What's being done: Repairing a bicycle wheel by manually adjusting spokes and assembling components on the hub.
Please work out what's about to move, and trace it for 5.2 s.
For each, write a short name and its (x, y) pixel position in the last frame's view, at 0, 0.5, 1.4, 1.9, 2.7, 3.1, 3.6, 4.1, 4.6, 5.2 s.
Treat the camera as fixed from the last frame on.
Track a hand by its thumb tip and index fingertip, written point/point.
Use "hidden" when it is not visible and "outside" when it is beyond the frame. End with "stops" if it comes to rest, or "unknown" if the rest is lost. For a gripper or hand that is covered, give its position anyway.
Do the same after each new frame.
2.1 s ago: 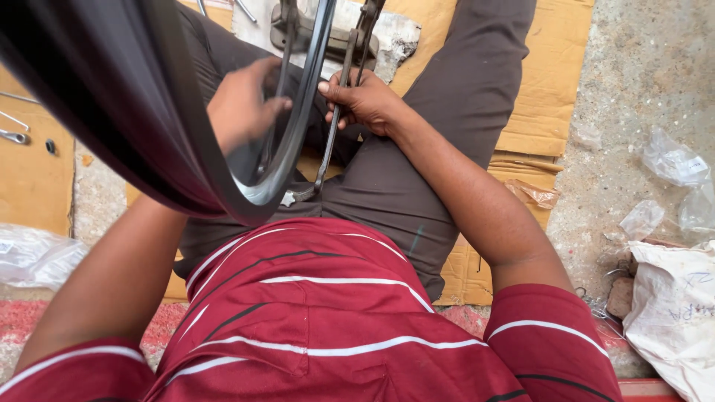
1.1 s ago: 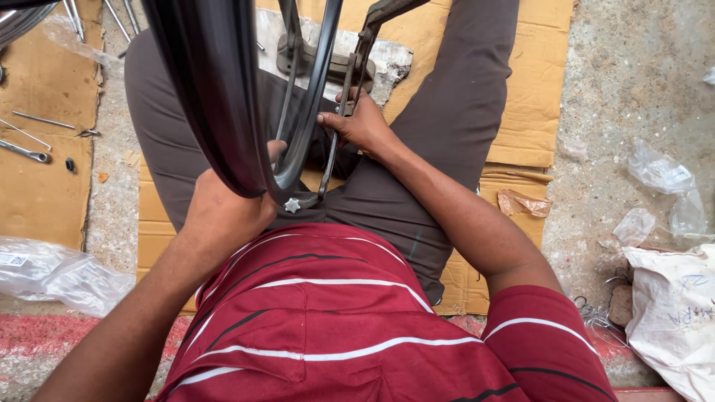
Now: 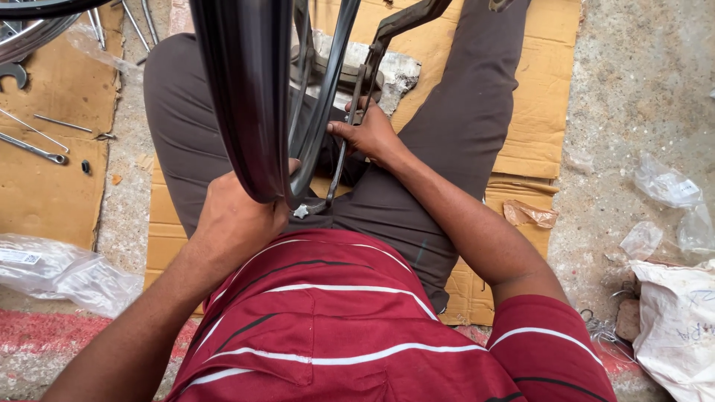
black spoked bicycle wheel: (268, 89) (267, 96) (278, 97) (280, 96) (257, 120) (250, 141) (228, 135) (313, 96) outside outside
round silver spoke wrench: hidden hidden hidden hidden hidden (302, 144) (308, 144) (320, 147) (331, 150) (346, 162)
left hand: (287, 189)/(295, 165) (286, 190)/(295, 167) (286, 193)/(284, 187) (281, 206)/(281, 198) (257, 177)/(263, 166) (266, 135)/(282, 122) (297, 141)/(303, 127) (300, 141)/(307, 129) (315, 150)/(332, 127) (354, 159)/(348, 147)
right hand: (330, 125)/(348, 108) (330, 126)/(349, 110) (331, 127)/(349, 110) (335, 123)/(353, 107) (348, 118)/(377, 94) (309, 100)/(320, 104) (314, 104)/(326, 106) (330, 108)/(331, 102) (328, 104)/(347, 107) (337, 110)/(352, 119)

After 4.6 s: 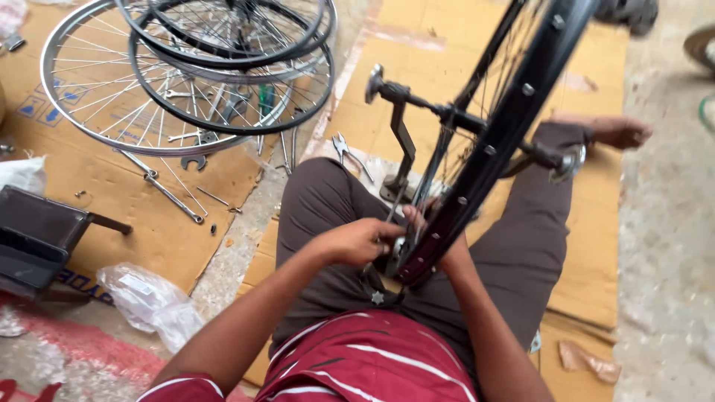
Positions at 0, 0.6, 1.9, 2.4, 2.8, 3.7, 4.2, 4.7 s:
black spoked bicycle wheel: (486, 128) (499, 122) (501, 121) (498, 127) (491, 123) (483, 117) (412, 164) (357, 155)
round silver spoke wrench: (399, 245) (409, 256) (407, 245) (404, 251) (402, 258) (396, 255) (389, 242) (384, 229)
left hand: (387, 241)/(403, 228) (417, 255)/(413, 245) (406, 246)/(415, 233) (412, 262)/(404, 245) (400, 272)/(428, 262) (387, 254)/(415, 255) (374, 242)/(386, 237) (382, 237)/(388, 219)
right hand: (406, 210)/(419, 216) (413, 216)/(421, 225) (415, 210)/(430, 209) (412, 212)/(427, 211) (416, 215)/(424, 210) (424, 207)/(422, 205) (413, 206)/(418, 211) (405, 209)/(416, 216)

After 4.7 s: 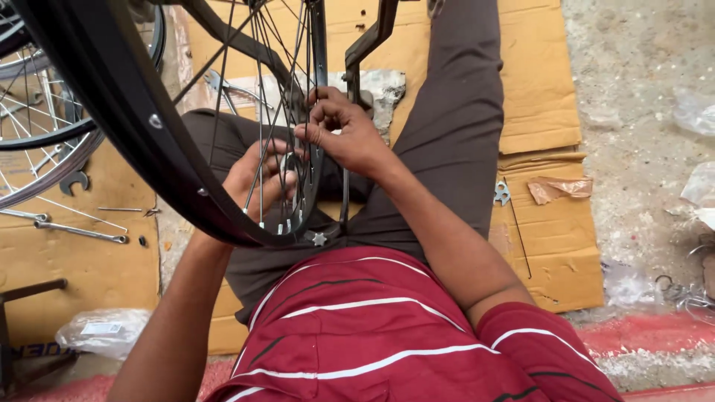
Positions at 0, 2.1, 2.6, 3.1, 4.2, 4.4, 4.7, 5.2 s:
black spoked bicycle wheel: (201, 95) (228, 132) hidden hidden (225, 159) stops
right hand: (299, 130)/(319, 131) (298, 75)/(301, 108) (338, 146)/(356, 138) (318, 137)/(324, 131) stops

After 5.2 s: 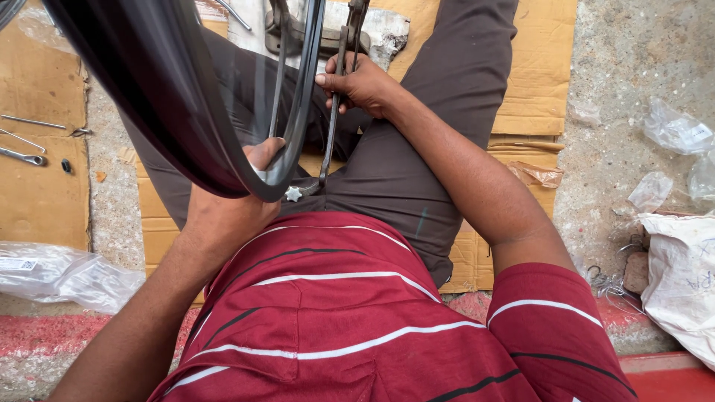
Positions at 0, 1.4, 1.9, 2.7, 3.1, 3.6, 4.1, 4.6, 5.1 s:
black spoked bicycle wheel: (209, 84) (184, 73) (177, 101) (192, 112) (187, 106) (197, 80) (215, 82) outside outside
round silver spoke wrench: hidden (217, 107) (286, 127) (298, 110) (293, 107) (297, 118) (297, 123) (300, 125) (299, 148)
left hand: (279, 174)/(280, 145) (213, 110)/(214, 84) (283, 132)/(283, 98) (284, 115)/(257, 74) (277, 117)/(251, 66) (283, 131)/(251, 86) (289, 131)/(272, 89) (311, 130)/(294, 114) (281, 141)/(299, 125)
right hand: (320, 77)/(328, 73) (321, 73)/(338, 64) (303, 163)/(292, 133) (306, 164)/(295, 127) (305, 161)/(297, 129) (306, 161)/(302, 135) (307, 165)/(304, 138) (308, 153)/(317, 125) (356, 84)/(353, 80)

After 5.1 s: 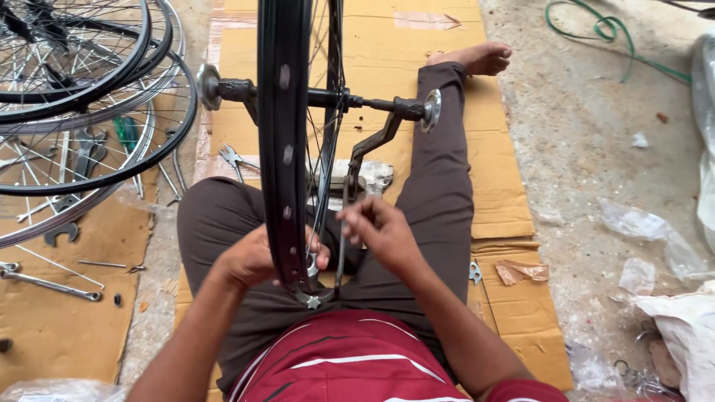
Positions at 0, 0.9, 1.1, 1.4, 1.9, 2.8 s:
black spoked bicycle wheel: (302, 112) (282, 138) (279, 152) (273, 178) (256, 212) (320, 205)
left hand: (300, 260)/(311, 250) (239, 55)/(236, 55) (262, 84)/(253, 85) (265, 134)/(257, 130) (292, 196)/(287, 187) (309, 213)/(318, 211)
right hand: (349, 221)/(347, 219) (341, 126)/(337, 136) (347, 93)/(342, 91) (339, 172)/(331, 179) (345, 220)/(355, 209) (336, 217)/(338, 216)

